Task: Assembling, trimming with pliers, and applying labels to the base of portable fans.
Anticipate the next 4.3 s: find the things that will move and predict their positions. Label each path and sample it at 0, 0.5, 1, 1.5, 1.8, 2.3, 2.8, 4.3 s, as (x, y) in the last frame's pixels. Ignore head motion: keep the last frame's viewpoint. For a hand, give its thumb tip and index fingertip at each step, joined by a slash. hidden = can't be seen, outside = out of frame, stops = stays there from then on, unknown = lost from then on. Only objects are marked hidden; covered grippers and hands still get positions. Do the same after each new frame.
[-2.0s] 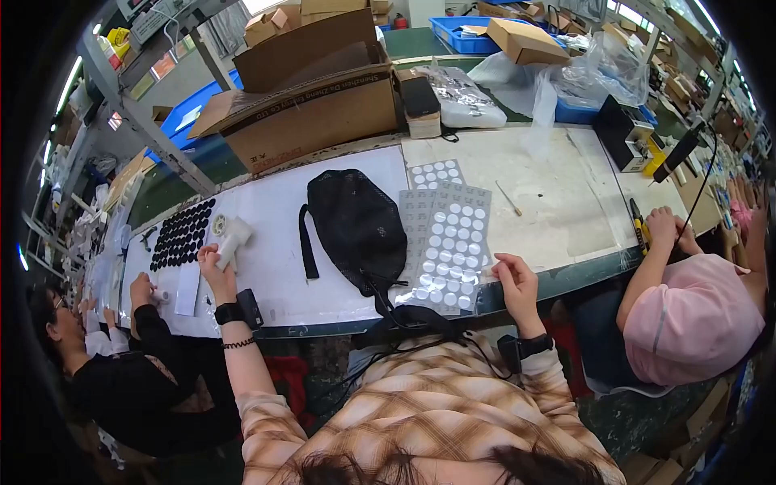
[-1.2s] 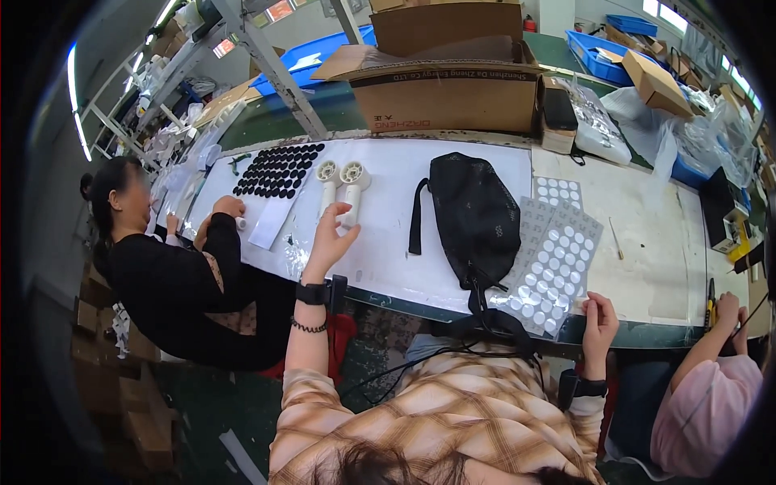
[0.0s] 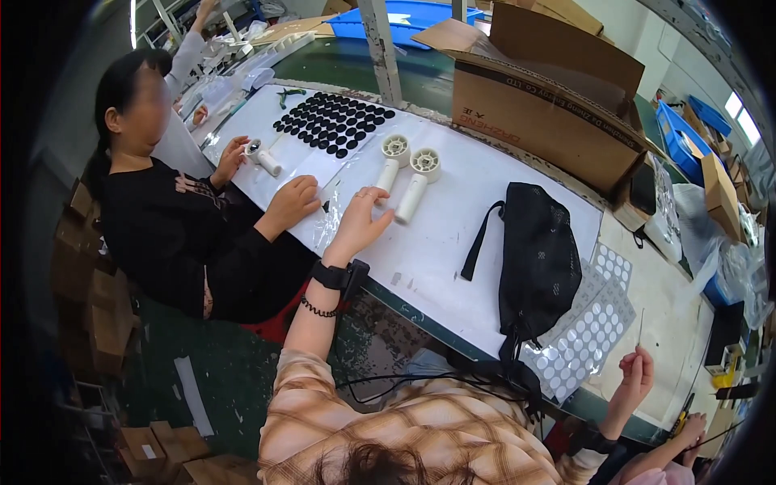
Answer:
left hand: (390, 213)/(386, 198) (352, 156)/(349, 149) (342, 157)/(340, 153) (341, 155)/(338, 151) (346, 158)/(339, 154) (349, 160)/(342, 155) (341, 159)/(342, 157) (319, 136)/(350, 145)
right hand: (640, 360)/(638, 349) (583, 294)/(574, 286) (523, 278)/(511, 268) (520, 286)/(509, 278) (521, 291)/(510, 283) (463, 220)/(447, 205) (363, 176)/(354, 166) (345, 161)/(346, 155)

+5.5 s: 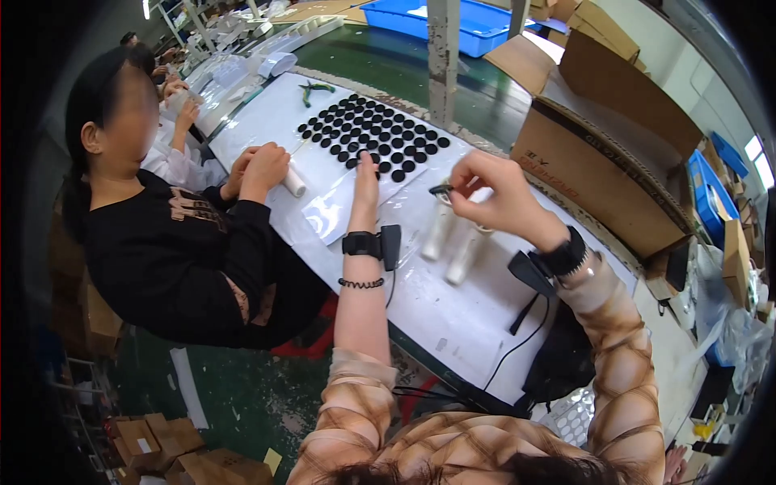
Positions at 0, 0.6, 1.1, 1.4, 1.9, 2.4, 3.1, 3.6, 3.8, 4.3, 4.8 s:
white handheld fan: (468, 250) (468, 250) (468, 250) (468, 250) (468, 250) (468, 250) (468, 250) (457, 210) (487, 214) (587, 325) (609, 349)
round black cap: (440, 189) (554, 281) (558, 304) (554, 318) (540, 310) (544, 319) (556, 314) (554, 319) (570, 328) (644, 342) (597, 360)
left hand: (364, 149)/(369, 157) (551, 321)/(558, 264) (557, 328)/(567, 282) (547, 342)/(562, 300) (507, 303)/(557, 314) (521, 292)/(547, 301) (503, 248)/(494, 233) (449, 216)/(445, 181) (489, 229)/(465, 192) (567, 330)/(579, 294) (582, 364)/(586, 298)
right hand: (456, 198)/(458, 186) (563, 294)/(576, 282) (572, 307)/(579, 293) (565, 326)/(568, 302) (553, 339)/(561, 298) (538, 335)/(553, 302) (555, 324)/(559, 310) (555, 325)/(558, 316) (570, 332)/(571, 325) (640, 347)/(651, 333) (601, 369)/(616, 358)

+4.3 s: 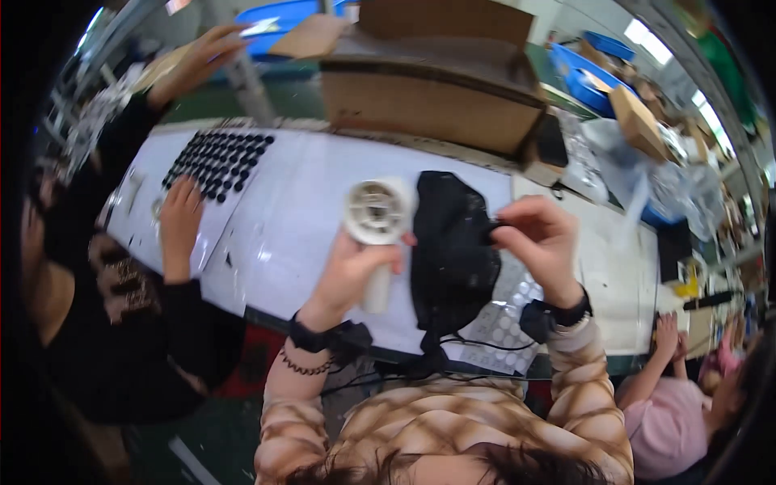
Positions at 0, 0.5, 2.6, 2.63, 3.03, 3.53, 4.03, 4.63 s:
white handheld fan: (377, 235) (406, 248) (410, 272) (410, 272) (407, 269) (408, 266) (405, 260) (411, 268)
round black cap: (495, 227) (427, 268) (425, 310) (425, 310) (423, 305) (421, 302) (415, 280) hidden
left hand: (396, 253)/(397, 213) (430, 279)/(394, 213) (431, 325)/(389, 244) (431, 325)/(389, 244) (428, 326)/(385, 243) (421, 319)/(386, 243) (415, 293)/(387, 234) (424, 301)/(387, 237)
right hand: (494, 234)/(498, 212) (444, 275)/(444, 256) (420, 322)/(452, 301) (420, 322)/(452, 301) (420, 315)/(450, 295) (430, 305)/(433, 240) (422, 287)/(409, 243) (418, 299)/(411, 260)

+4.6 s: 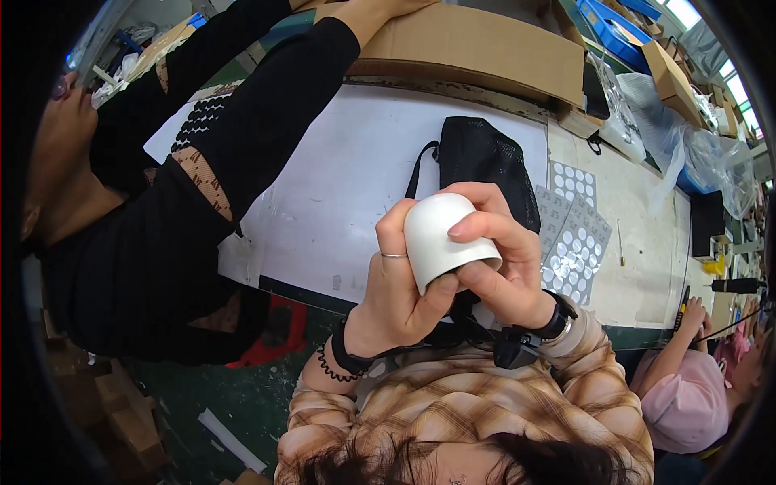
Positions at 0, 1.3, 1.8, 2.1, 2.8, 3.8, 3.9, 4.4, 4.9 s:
white handheld fan: (447, 242) (463, 248) (449, 226) (449, 251) (464, 258) (437, 253) (437, 258) (445, 270) (432, 268)
round black cap: hidden (455, 271) (451, 239) hidden hidden (445, 262) (446, 268) hidden hidden
left hand: (461, 275)/(414, 196) (496, 291)/(444, 196) (474, 256)/(436, 187) (476, 278)/(442, 203) (491, 281)/(462, 216) (448, 275)/(438, 203) (445, 280)/(434, 204) (446, 293)/(426, 217) (436, 294)/(419, 232)
right hand: (454, 274)/(445, 226) (456, 266)/(454, 234) (441, 246)/(438, 208) (448, 267)/(439, 215) (462, 274)/(455, 227) (450, 276)/(427, 215) (451, 283)/(425, 222) (458, 291)/(437, 236) (448, 291)/(433, 229)

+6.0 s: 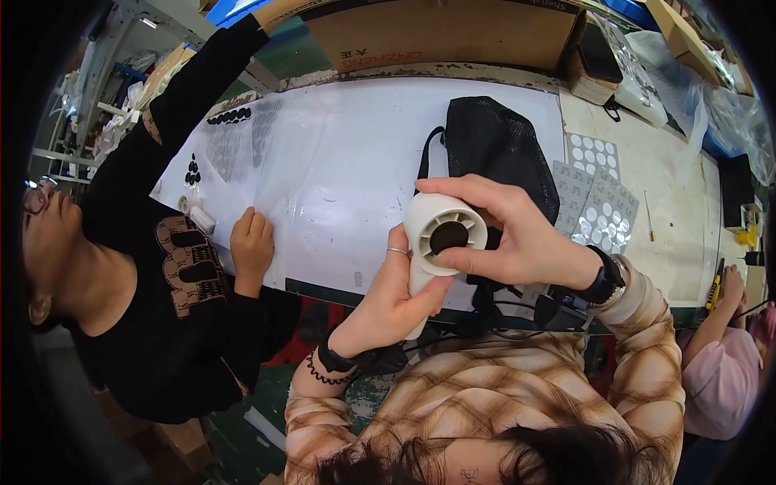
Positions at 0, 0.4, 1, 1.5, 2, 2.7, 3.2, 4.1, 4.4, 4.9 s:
white handheld fan: (436, 249) (425, 254) (438, 255) (397, 253) (383, 253) (399, 237) (414, 260) (414, 243) (421, 243) (425, 249)
round black cap: (449, 238) (421, 217) (445, 252) (415, 275) hidden hidden hidden hidden hidden hidden
left hand: (446, 280)/(429, 224) (417, 265)/(454, 266) (442, 300)/(449, 258) (414, 304)/(382, 221) (364, 293)/(398, 227) (439, 278)/(390, 193) (457, 314)/(396, 211) (458, 292)/(398, 196) (465, 303)/(404, 193) (469, 293)/(410, 200)
right hand: (450, 262)/(424, 186) (481, 249)/(442, 177) (492, 253)/(446, 181) (426, 280)/(395, 194) (406, 280)/(377, 203) (407, 273)/(396, 195) (418, 303)/(408, 217) (415, 273)/(413, 188) (419, 269)/(415, 198) (420, 277)/(419, 205)

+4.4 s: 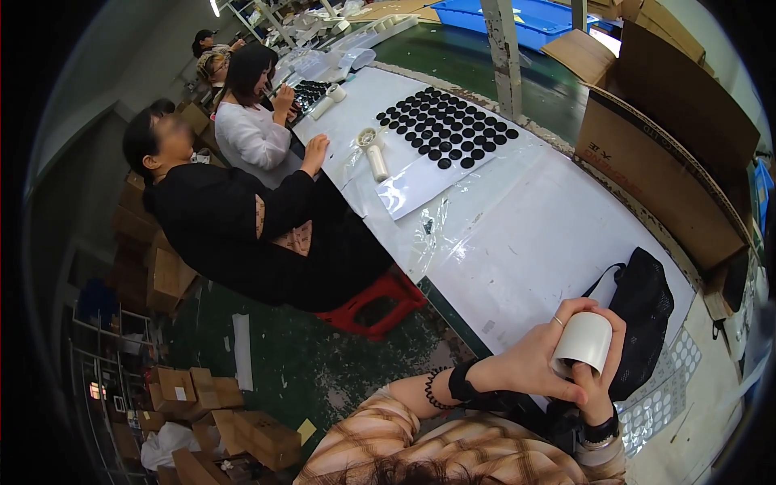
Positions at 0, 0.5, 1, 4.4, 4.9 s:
white handheld fan: (582, 344) (578, 350) (576, 351) (561, 330) (561, 330)
left hand: (583, 405)/(591, 300) (582, 398)/(590, 308) (581, 400)/(587, 311) (550, 353)/(553, 314) (550, 353)/(553, 316)
right hand: (571, 362)/(596, 309) (565, 367)/(595, 316) (567, 378)/(590, 320) unknown

